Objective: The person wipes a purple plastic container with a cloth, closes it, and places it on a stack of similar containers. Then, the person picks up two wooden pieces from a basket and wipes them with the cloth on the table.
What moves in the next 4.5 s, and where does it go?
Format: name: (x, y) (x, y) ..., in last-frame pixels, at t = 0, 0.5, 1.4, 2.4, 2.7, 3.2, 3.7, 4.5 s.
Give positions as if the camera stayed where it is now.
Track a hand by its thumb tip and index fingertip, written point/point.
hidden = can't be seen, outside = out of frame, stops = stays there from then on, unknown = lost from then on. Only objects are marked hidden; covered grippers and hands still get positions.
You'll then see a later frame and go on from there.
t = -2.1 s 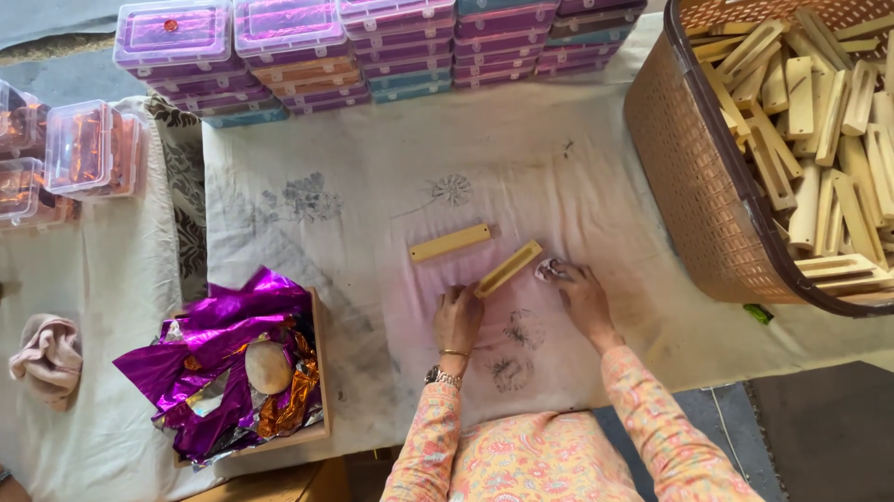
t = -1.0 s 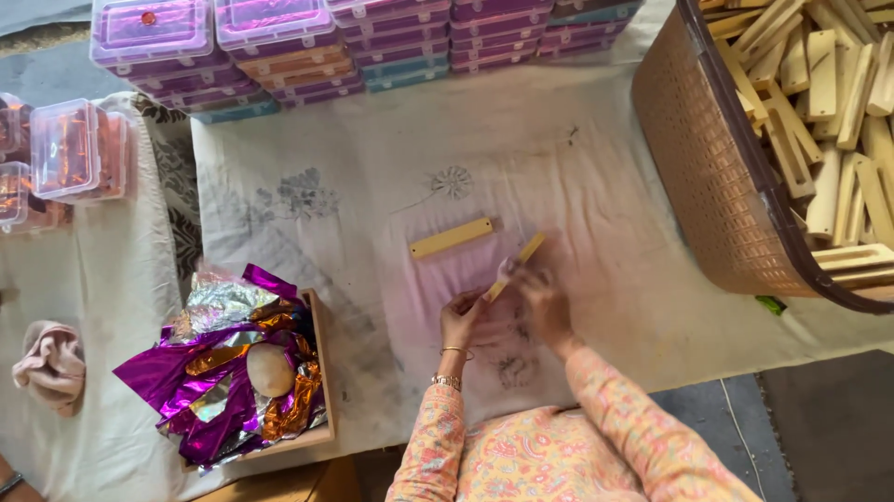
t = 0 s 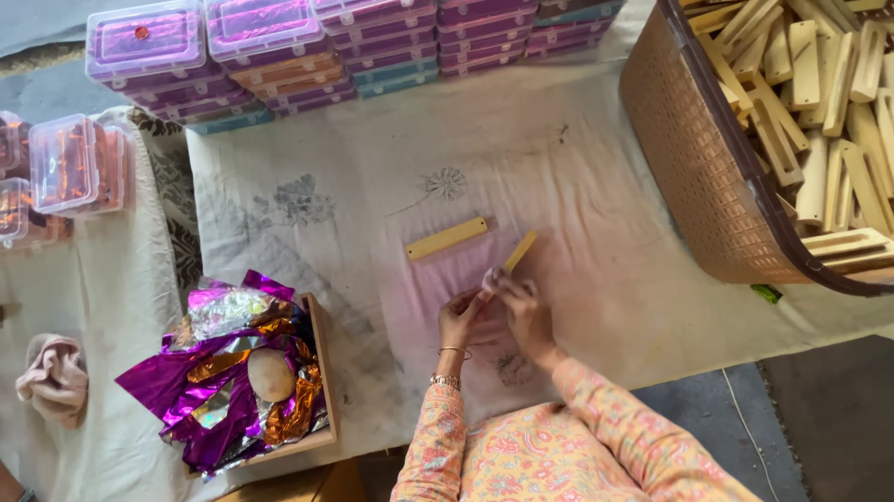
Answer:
small white wiping cloth: (493, 280) (519, 236) (494, 277) (485, 286) (510, 241) (500, 268) (483, 294) (513, 241)
right hand: (512, 300)/(490, 279) (535, 258)/(517, 238) (518, 303)/(492, 278) (511, 299)/(490, 279) (526, 260)/(506, 242) (522, 289)/(501, 273) (509, 316)/(484, 295) (527, 262)/(509, 245)

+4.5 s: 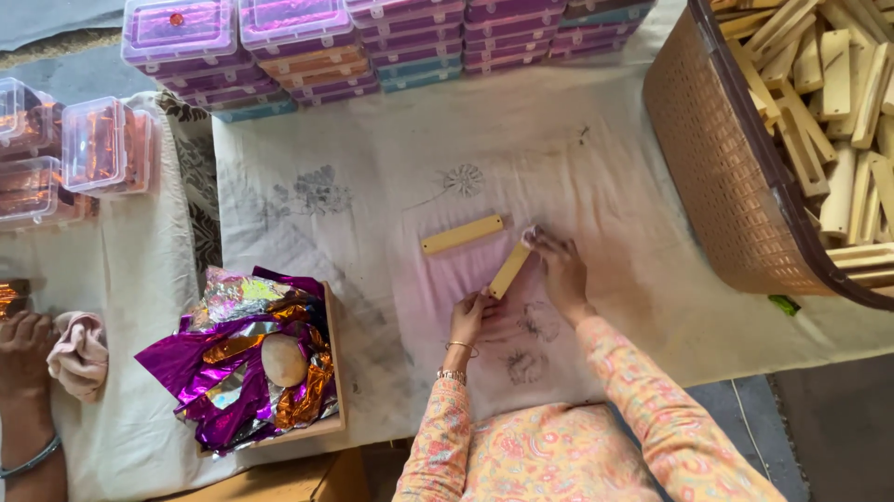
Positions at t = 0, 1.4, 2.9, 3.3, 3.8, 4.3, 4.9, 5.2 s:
small white wiping cloth: (531, 237) (531, 237) (543, 252) (508, 279) (525, 269) (541, 251) (538, 249) (517, 268)
left hand: (484, 289)/(494, 293) (499, 298)/(493, 287) (500, 291)/(496, 279) (499, 296)/(489, 280) stops
right hand: (544, 259)/(527, 241) (547, 264)/(526, 238) (548, 270)/(541, 253) (520, 295)/(507, 276) (537, 287)/(520, 270) (548, 267)/(532, 257) (543, 276)/(525, 251) (533, 301)/(513, 273)

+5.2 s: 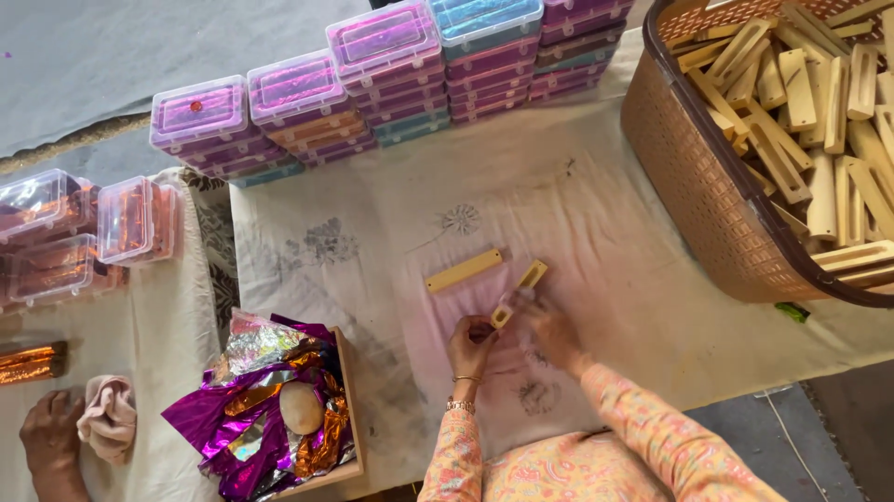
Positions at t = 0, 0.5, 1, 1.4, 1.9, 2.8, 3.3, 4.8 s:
small white wiping cloth: (513, 298) (507, 303) (534, 283) (536, 265) (581, 280) (508, 302) (529, 274) (563, 288)
right hand: (531, 330)/(509, 303) (528, 332)/(502, 307) (546, 310)/(521, 284) (553, 284)/(529, 263) (588, 302)/(576, 282) (524, 328)/(500, 305) (536, 299)/(521, 273) (568, 313)/(560, 287)

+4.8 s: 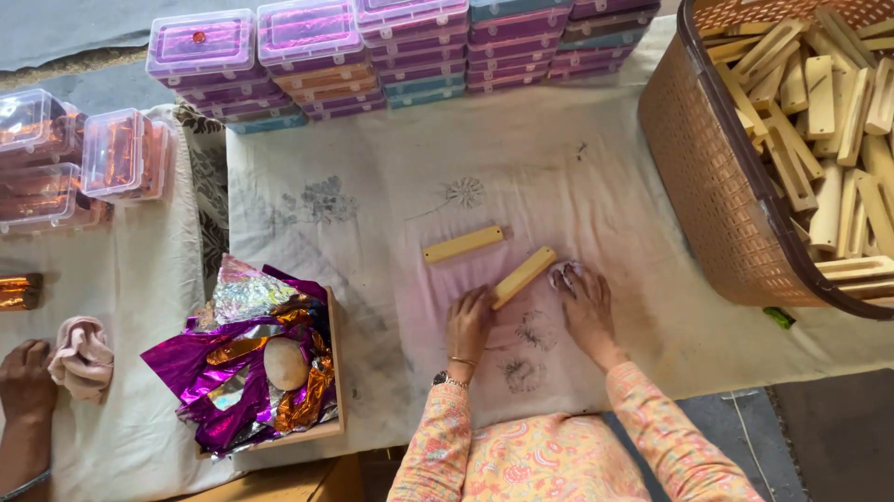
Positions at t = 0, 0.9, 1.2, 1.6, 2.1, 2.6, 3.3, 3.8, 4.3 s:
small white wiping cloth: (563, 275) (536, 258) (509, 284) (506, 285) (529, 260) (537, 249) (528, 259) (539, 256) (533, 261)
right hand: (565, 300)/(561, 273) (546, 286)/(529, 257) (528, 309)/(506, 285) (522, 309)/(503, 281) (541, 281)/(524, 257) (545, 272)/(530, 249) (538, 281)/(524, 258) (550, 278)/(536, 253) (545, 285)/(524, 260)

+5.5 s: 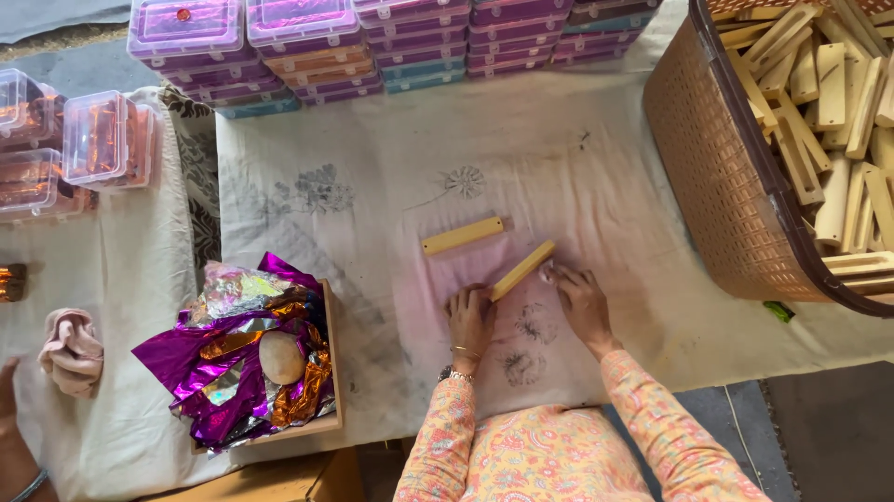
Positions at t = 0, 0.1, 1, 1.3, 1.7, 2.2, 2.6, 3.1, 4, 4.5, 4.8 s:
slotted wooden piece: (521, 271) (522, 272) (524, 272) (524, 272) (521, 274) (525, 274) (527, 278) (531, 281) (608, 239) (612, 232) (612, 232)
small white wiping cloth: (549, 272) (547, 263) (522, 269) (508, 280) (546, 254) (535, 263) (551, 258) (554, 270) (602, 256) (589, 267) (589, 266)
left hand: (495, 305)/(488, 289) (494, 305)/(488, 292) (495, 306)/(488, 294) (494, 305)/(488, 292) (494, 305)/(488, 293) (497, 306)/(489, 293) (504, 306)/(493, 298) (507, 316)/(495, 298) (467, 274)/(466, 258) (440, 243)/(428, 217) (460, 254)/(445, 229)
right hand: (561, 288)/(549, 270) (555, 283)/(547, 262) (542, 296)/(519, 272) (533, 304)/(511, 278) (558, 274)/(540, 249) (549, 291)/(527, 266) (556, 273)/(545, 260) (556, 284)/(547, 271) (600, 254)/(601, 241) (592, 279)/(588, 263) (592, 278)/(588, 261)

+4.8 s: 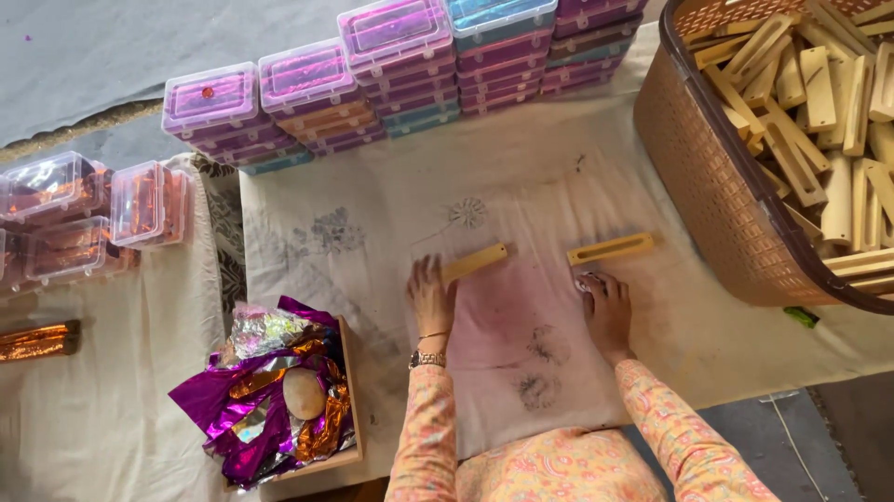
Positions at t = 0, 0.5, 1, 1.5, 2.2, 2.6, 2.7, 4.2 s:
wooden piece with two holes: (469, 264) (539, 298) stops
small white wiping cloth: (584, 282) (583, 280) (528, 295) (517, 307) (549, 273) (508, 317) (523, 298) (524, 295)
left hand: (457, 280)/(441, 257) (510, 330)/(498, 307) stops
right hand: (588, 294)/(582, 278) (583, 293)/(577, 275) (544, 313)/(528, 297) (534, 323)/(518, 305) (563, 291)/(545, 271) (529, 338)/(508, 316) (540, 321)/(521, 300) (539, 317)/(522, 296)

